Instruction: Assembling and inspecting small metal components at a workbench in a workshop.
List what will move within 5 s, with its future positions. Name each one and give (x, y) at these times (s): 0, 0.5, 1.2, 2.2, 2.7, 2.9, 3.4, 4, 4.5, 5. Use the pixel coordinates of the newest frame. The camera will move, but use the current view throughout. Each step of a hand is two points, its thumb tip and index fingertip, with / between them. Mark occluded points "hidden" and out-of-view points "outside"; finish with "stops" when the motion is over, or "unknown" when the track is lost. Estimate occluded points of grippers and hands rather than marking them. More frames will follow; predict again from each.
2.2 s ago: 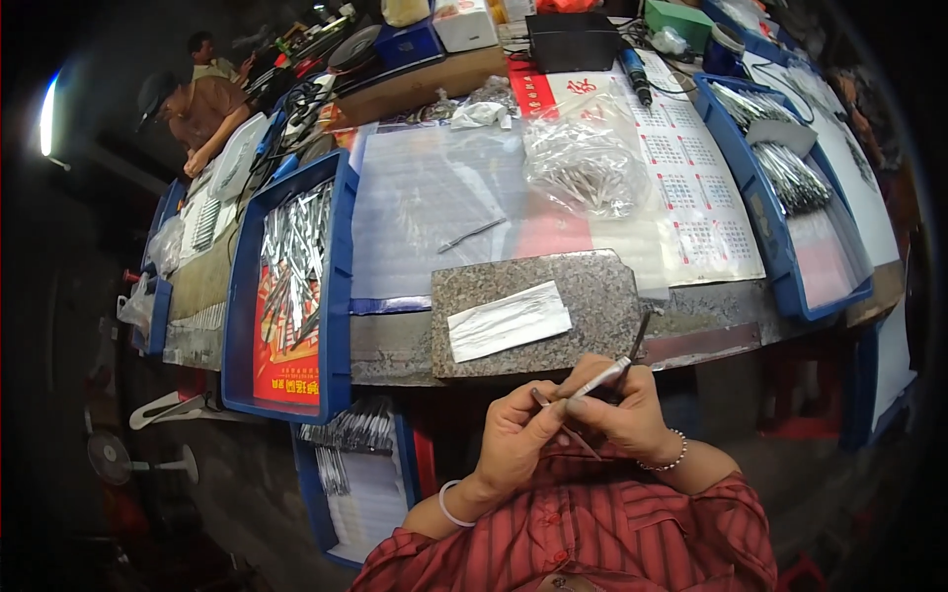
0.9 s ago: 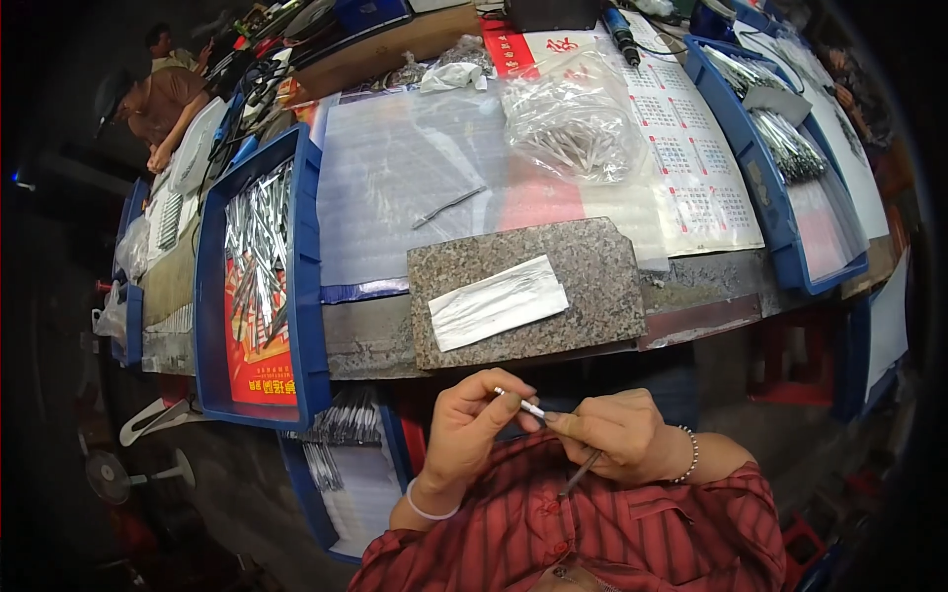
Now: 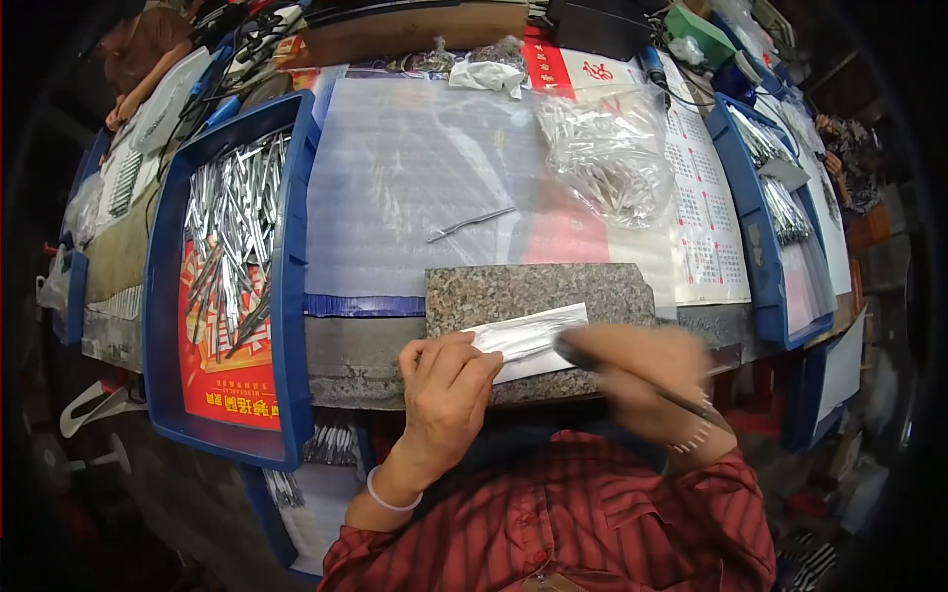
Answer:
dark hand tool with thin shaft: (634, 379) (542, 370) (594, 367) (620, 344) hidden hidden hidden hidden hidden (708, 451)
slim silver metal piece: (521, 349) (502, 351) (492, 359) (508, 353) (479, 432) (355, 482) (282, 488) hidden hidden hidden
left hand: (488, 374)/(493, 360) (487, 375)/(491, 363) (465, 373)/(467, 362) (465, 367)/(465, 360) (427, 442)/(417, 440) (339, 501)/(335, 502) (282, 497)/(281, 496) outside outside/(617, 591) (449, 216)/(439, 204)
right hand: (601, 377)/(603, 354) (523, 379)/(530, 364) (534, 369)/(523, 346) (583, 341)/(577, 341) (680, 591)/outside (684, 582)/outside outside (667, 590)/outside (691, 551)/(677, 538) (663, 480)/(664, 473)

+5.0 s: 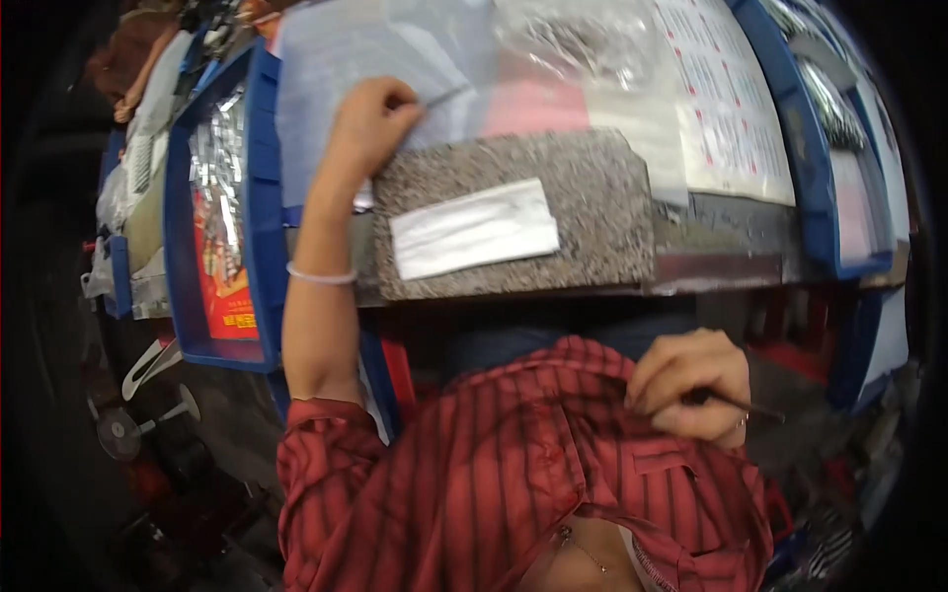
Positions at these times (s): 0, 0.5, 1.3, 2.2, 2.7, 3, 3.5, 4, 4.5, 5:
dark hand tool with thin shaft: (714, 398) (681, 322) (611, 78) (641, 286) (610, 405) (615, 412) (585, 402) (587, 421) (591, 274) (568, 240)
slim silver metal piece: (430, 101) (377, 198) (463, 363) (496, 323) (516, 328) (513, 323) (501, 316) (513, 329) (492, 238) (490, 237)
small white strip: hidden hidden hidden (528, 249) (514, 321) (517, 322) (499, 314) (509, 329) hidden hidden
left hand: (418, 107)/(408, 97) (388, 151)/(387, 149) (454, 371)/(449, 354) (450, 299)/(473, 284) (467, 301)/(503, 282) (465, 302)/(501, 285) (456, 299)/(492, 283) (482, 321)/(487, 307) (450, 263)/(447, 249) (452, 267)/(451, 247)
right hand: (649, 423)/(650, 413) (611, 343)/(606, 296) (587, 107)/(596, 102) (592, 273)/(576, 247) (575, 357)/(544, 328) (573, 365)/(547, 333) (555, 361)/(524, 325) (559, 357)/(527, 334) (558, 286)/(540, 236) (509, 247)/(518, 223)

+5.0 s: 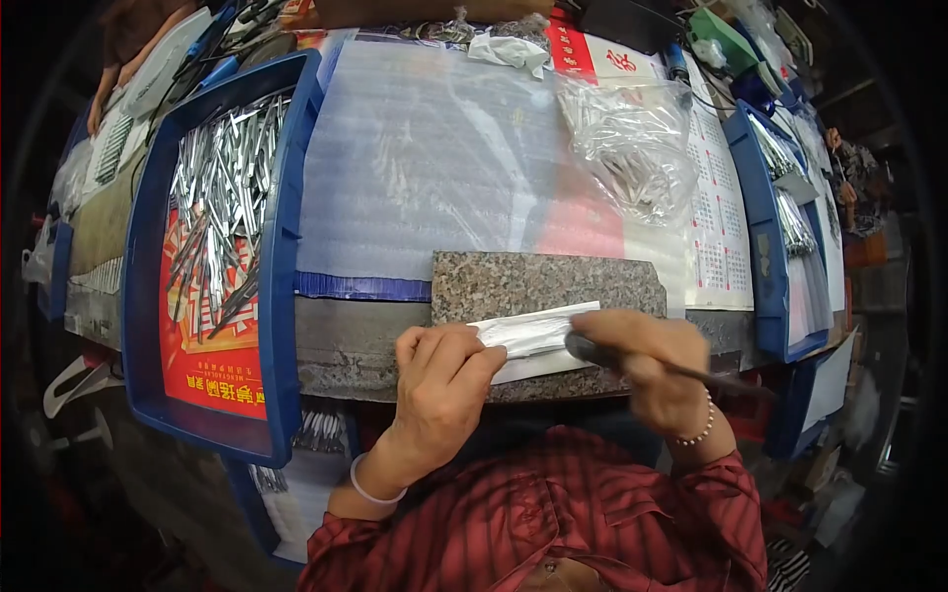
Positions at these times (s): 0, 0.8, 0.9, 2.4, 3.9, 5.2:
dark hand tool with thin shaft: (656, 369) (546, 367) (553, 361) (623, 363) (589, 409) (498, 443)
slim silver metal piece: (527, 343) (474, 353) (478, 353) (493, 357) (297, 485) hidden
left hand: (490, 369)/(501, 353) (458, 369)/(464, 352) (458, 369)/(464, 352) (456, 364)/(462, 353) (298, 499)/(295, 499) (261, 308)/(255, 284)
right hand: (615, 374)/(601, 347) (485, 374)/(504, 360) (493, 368)/(507, 355) (592, 365)/(549, 340) (557, 419)/(543, 423) (483, 460)/(483, 449)

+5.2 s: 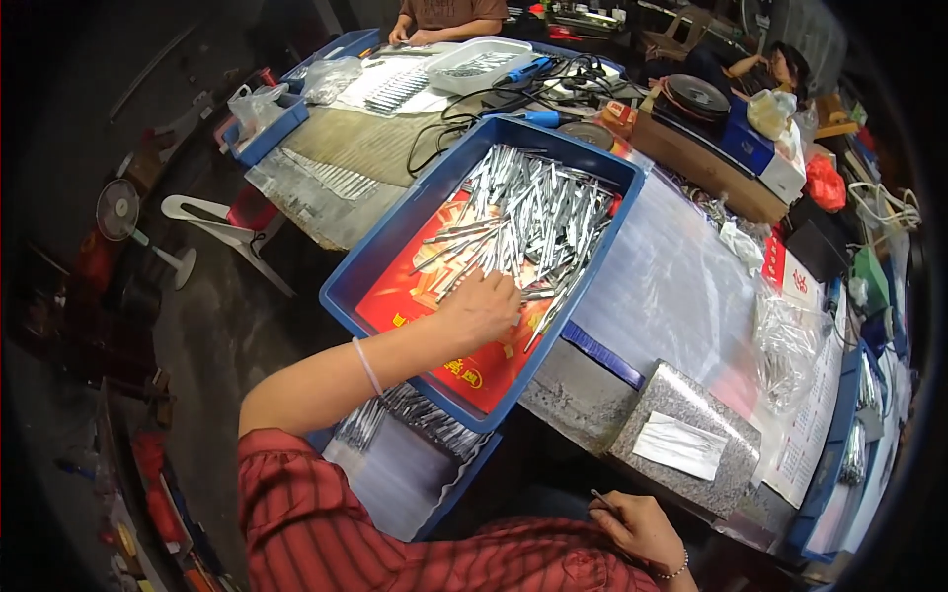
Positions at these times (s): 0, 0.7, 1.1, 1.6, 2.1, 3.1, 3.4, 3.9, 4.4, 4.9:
dark hand tool with thin shaft: (610, 508) (586, 505) (581, 505) (576, 503) (575, 506) (574, 517) (580, 524) (620, 534) (586, 511) (566, 484)
bunch of silver metal pieces: hidden hidden hidden (476, 239) (477, 235) (487, 191) (680, 265) (698, 313) (678, 315) (678, 315)
left hand: (494, 315)/(506, 296) (443, 251)/(439, 248) (459, 250)/(447, 226) (491, 292)/(457, 243) (459, 260)/(457, 241) (452, 216)/(448, 199) (632, 271)/(642, 256) (671, 310)/(682, 299) (562, 190)/(544, 171) (520, 179)/(472, 173)
right hand: (593, 515)/(594, 509) (578, 516)/(581, 508) (574, 517)/(577, 507) (571, 516)/(575, 507) (572, 519)/(575, 509) (581, 530)/(584, 517) (588, 535)/(594, 524) (613, 547)/(616, 535) (580, 525)/(584, 516) (559, 497)/(564, 500)

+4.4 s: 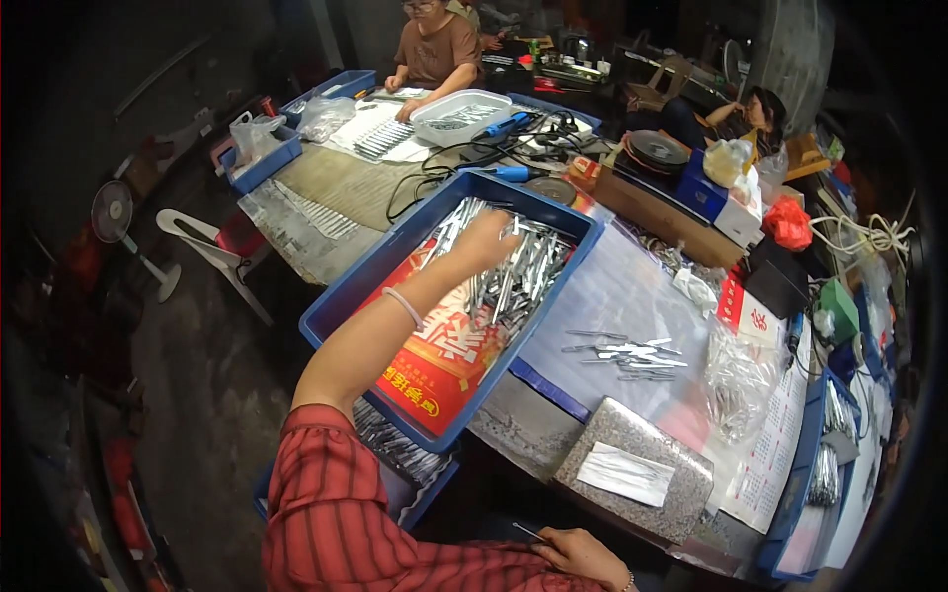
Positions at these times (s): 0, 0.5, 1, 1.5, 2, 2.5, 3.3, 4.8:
dark hand tool with thin shaft: (539, 537) (523, 515) hidden hidden hidden hidden hidden (537, 512)
bunch of silver metal pieces: (462, 219) (473, 216) (477, 216) (474, 215) (463, 208) (465, 200) (566, 204) (642, 334)
left hand: (524, 242)/(509, 224) (489, 230)/(447, 222) (498, 228)/(450, 221) (494, 222)/(447, 218) (476, 218)/(452, 220) (470, 218)/(453, 223) (562, 229)/(534, 225) unknown
right hand: (534, 550)/(538, 542) (516, 526)/(522, 530) (521, 524)/(513, 524) (519, 522)/(517, 538) (520, 520)/(521, 531) (516, 519)/(519, 533) (508, 511)/(507, 523) (521, 518)/(521, 528)

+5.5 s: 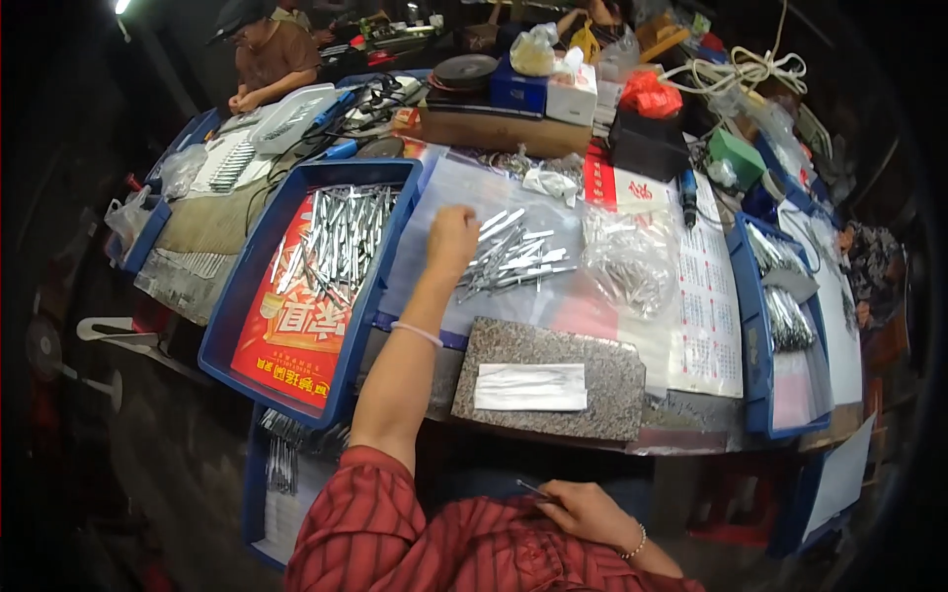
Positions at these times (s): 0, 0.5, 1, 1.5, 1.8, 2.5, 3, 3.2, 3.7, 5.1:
dark hand tool with thin shaft: (544, 494) (587, 470) (640, 435) (650, 343) (607, 273) (611, 277) (665, 325) (661, 426) (634, 450) (656, 414)
slim silver metal piece: hidden hidden (572, 443) (534, 448) (541, 440) (560, 443) (561, 444) (572, 432) (569, 442) (539, 401)
small white strip: hidden hidden hidden hidden hidden hidden hidden (604, 430) (578, 440) hidden
left hand: (482, 224)/(480, 219) (488, 241)/(481, 241) (542, 450)/(541, 444) (517, 439)/(523, 432) (530, 436)/(536, 429) (551, 438)/(558, 431) (547, 430)/(555, 419) (565, 422)/(575, 411) (559, 428)/(571, 422) (505, 405)/(510, 394)
right hand: (541, 508)/(542, 495) (560, 504)/(558, 495) (601, 446)/(600, 426) (629, 358)/(630, 354) (620, 291)/(622, 287) (626, 298)/(628, 297) (651, 351)/(653, 343) (620, 443)/(615, 426) (593, 460)/(588, 438) (624, 414)/(606, 393)

